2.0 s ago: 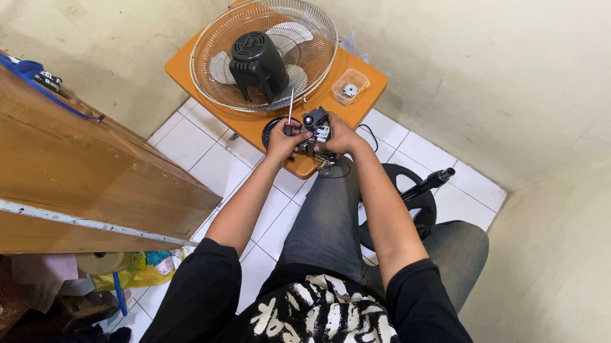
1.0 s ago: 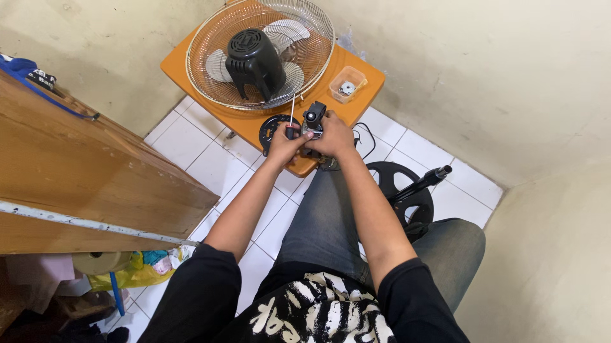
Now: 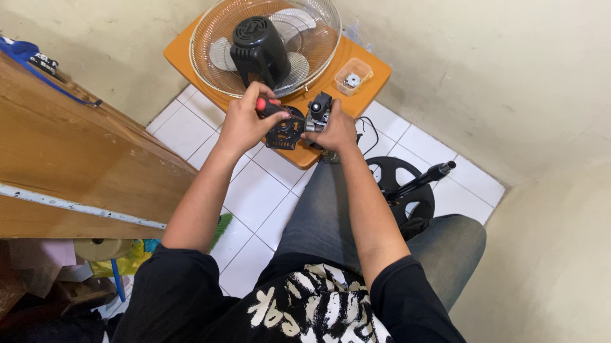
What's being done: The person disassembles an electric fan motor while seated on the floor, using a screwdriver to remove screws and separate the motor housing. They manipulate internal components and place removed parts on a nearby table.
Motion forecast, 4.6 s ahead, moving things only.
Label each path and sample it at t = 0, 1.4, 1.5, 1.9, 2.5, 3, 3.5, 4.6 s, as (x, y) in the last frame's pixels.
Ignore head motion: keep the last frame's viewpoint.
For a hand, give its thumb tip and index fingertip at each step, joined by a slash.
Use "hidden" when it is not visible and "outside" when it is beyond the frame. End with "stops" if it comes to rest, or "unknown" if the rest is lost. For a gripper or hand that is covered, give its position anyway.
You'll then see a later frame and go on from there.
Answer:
screwdriver with black and red handle: (278, 111) (293, 99) (291, 97) (304, 91) (310, 95) (295, 93) (311, 87) (310, 86)
left hand: (288, 116)/(271, 96) (304, 96)/(286, 78) (302, 94)/(283, 76) (305, 90)/(304, 71) (313, 91)/(314, 78) (291, 80)/(283, 67) (318, 83)/(316, 66) (309, 86)/(312, 57)

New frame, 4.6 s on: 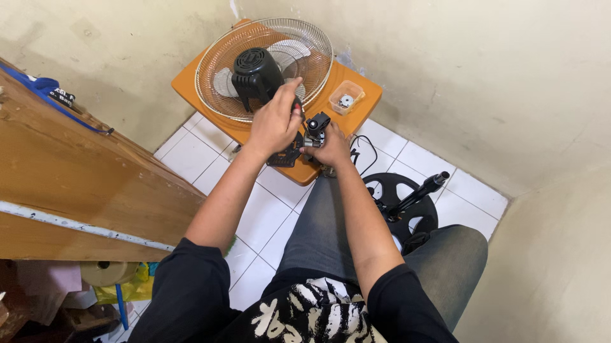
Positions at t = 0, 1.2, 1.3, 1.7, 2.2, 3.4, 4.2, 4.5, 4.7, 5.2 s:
left hand: (298, 108)/(298, 82) (306, 109)/(308, 88) (309, 110)/(305, 94) (305, 108)/(299, 94) (306, 107)/(306, 88) (304, 107)/(297, 95) (302, 108)/(291, 94) (302, 108)/(291, 94) (301, 109)/(293, 95) (302, 109)/(299, 94)
right hand: (300, 154)/(319, 125) (301, 154)/(320, 124) (301, 154)/(319, 124) (300, 155)/(321, 125) (300, 153)/(321, 125) (300, 152)/(317, 121) (298, 153)/(323, 124) (296, 150)/(318, 125) (297, 151)/(316, 128) (310, 141)/(318, 125)

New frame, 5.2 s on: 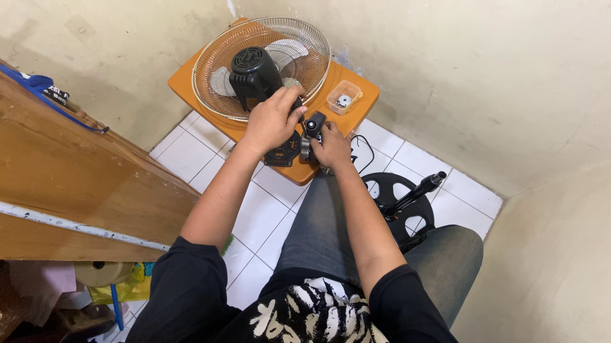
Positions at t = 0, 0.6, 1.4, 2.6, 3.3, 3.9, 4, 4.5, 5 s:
screwdriver with black and red handle: (298, 107) (295, 107) (295, 110) (291, 111) (277, 113) (270, 153) (278, 154) (292, 159) (291, 155)
left hand: (304, 110)/(301, 94) (300, 107)/(301, 86) (301, 107)/(300, 90) (296, 105)/(291, 88) (275, 102)/(268, 97) (268, 155)/(259, 156) (281, 155)/(271, 156) (301, 161)/(294, 150) (293, 145)/(292, 138)

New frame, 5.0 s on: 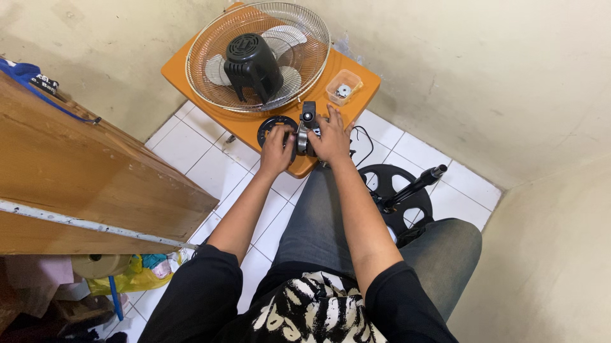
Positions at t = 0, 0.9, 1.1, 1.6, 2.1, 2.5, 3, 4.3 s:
small metal screw: hidden (295, 115) (291, 109) (328, 86) hidden hidden hidden hidden
left hand: (292, 137)/(291, 130) (295, 115)/(294, 114) (291, 112)/(290, 110) (326, 88)/(326, 85) (337, 82)/(339, 76) (283, 107)/(284, 103) (322, 131)/(310, 119) (323, 130)/(313, 119)

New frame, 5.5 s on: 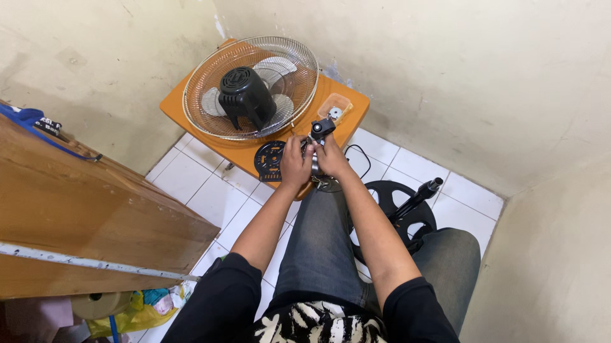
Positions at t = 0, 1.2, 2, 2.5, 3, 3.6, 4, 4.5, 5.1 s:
black plastic gearbox: (323, 129) (328, 110) stops
right hand: (316, 143)/(323, 132) (332, 109)/(321, 127) (312, 163)/(309, 135) (310, 174)/(315, 130) (308, 176)/(318, 131) (307, 180)/(321, 137) stops

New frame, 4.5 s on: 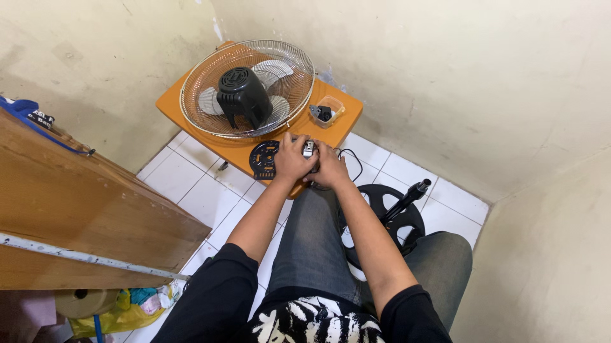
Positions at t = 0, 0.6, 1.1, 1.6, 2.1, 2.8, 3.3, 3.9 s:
left hand: (316, 153)/(308, 137) (317, 155)/(307, 129) (315, 154)/(309, 134) (317, 153)/(311, 135) (321, 154)/(312, 134) (320, 154)/(310, 134) (315, 145)/(311, 133) (305, 147)/(311, 134)
right hand: (305, 182)/(317, 140) (306, 184)/(318, 136) (311, 179)/(319, 138) (309, 181)/(320, 137) (313, 173)/(319, 136) (318, 167)/(320, 138) (322, 160)/(326, 141) (306, 175)/(318, 136)

